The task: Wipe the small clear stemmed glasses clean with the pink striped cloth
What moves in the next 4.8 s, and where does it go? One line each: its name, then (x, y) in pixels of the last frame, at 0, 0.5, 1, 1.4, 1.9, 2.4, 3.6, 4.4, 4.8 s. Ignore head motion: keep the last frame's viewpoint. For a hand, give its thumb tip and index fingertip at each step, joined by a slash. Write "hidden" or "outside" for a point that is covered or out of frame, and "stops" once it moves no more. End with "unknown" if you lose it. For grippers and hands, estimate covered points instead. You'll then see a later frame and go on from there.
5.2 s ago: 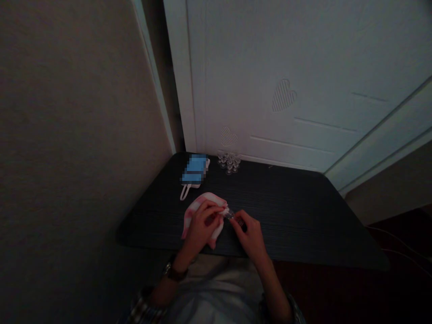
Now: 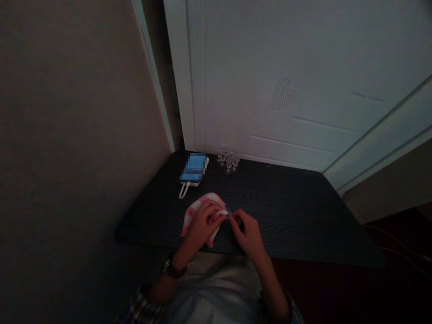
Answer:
left hand: (225, 215)/(225, 209) (224, 213)/(225, 206) (223, 213)/(224, 207) (223, 214)/(224, 209) (225, 214)/(225, 208) (225, 213)/(225, 207) (222, 212)/(221, 207) (222, 211)/(221, 206) (217, 208)/(217, 203)

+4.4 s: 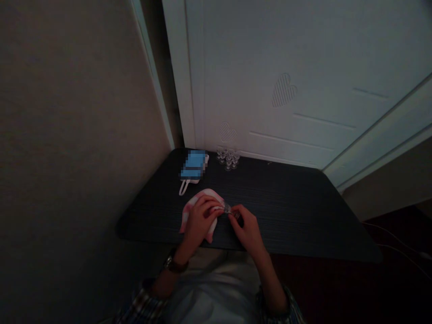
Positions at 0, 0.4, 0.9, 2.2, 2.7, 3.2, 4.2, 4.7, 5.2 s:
right hand: (228, 216)/(228, 212) (226, 220)/(225, 213) (226, 220)/(225, 211) (230, 221)/(230, 211) (225, 221)/(227, 213) (226, 221)/(229, 213) (228, 225)/(230, 214) stops

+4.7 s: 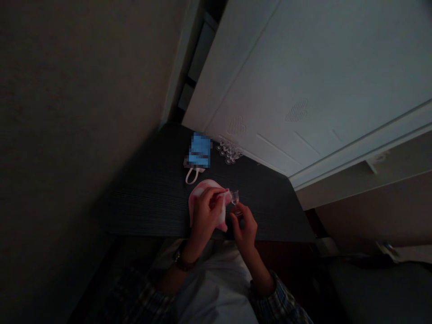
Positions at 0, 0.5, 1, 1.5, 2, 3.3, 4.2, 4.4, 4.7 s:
left hand: (226, 194)/(226, 190) (226, 193)/(226, 190) (226, 194)/(227, 190) (231, 199)/(231, 191) (233, 200)/(232, 189) (229, 196)/(228, 188) (222, 195)/(220, 187) stops
right hand: (232, 215)/(234, 205) (230, 216)/(231, 207) (232, 216)/(233, 207) (233, 215)/(234, 205) (232, 215)/(234, 205) (234, 214)/(235, 207) (228, 214)/(227, 208) stops

